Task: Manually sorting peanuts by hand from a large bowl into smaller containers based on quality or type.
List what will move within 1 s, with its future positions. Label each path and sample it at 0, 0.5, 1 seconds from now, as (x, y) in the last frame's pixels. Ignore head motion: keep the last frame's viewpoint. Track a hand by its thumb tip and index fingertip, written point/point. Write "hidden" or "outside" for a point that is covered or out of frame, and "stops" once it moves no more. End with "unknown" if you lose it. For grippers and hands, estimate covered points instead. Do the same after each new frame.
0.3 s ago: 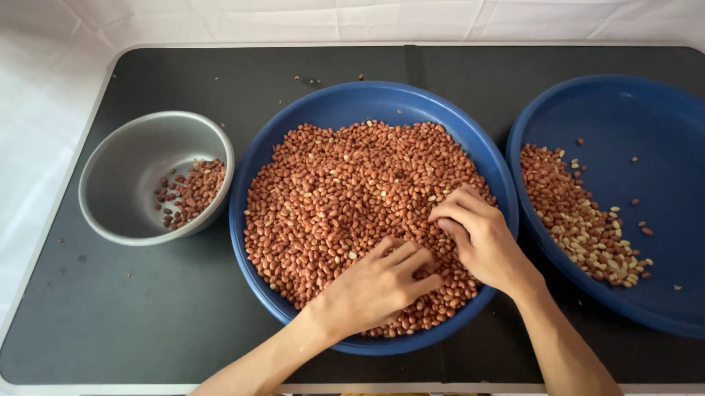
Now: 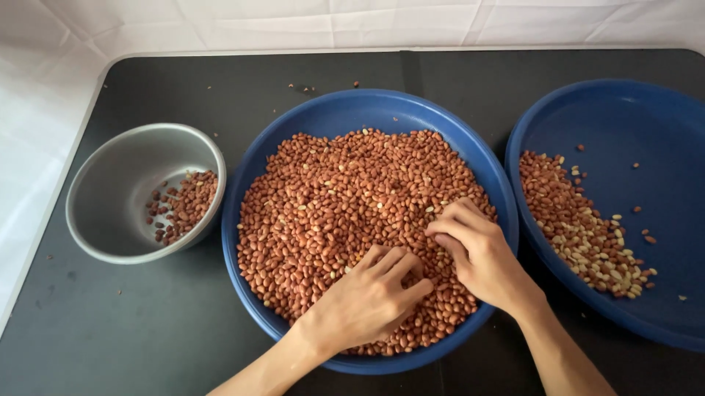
left hand: (414, 302)/(418, 290) (411, 298)/(424, 272) (368, 259)/(400, 235)

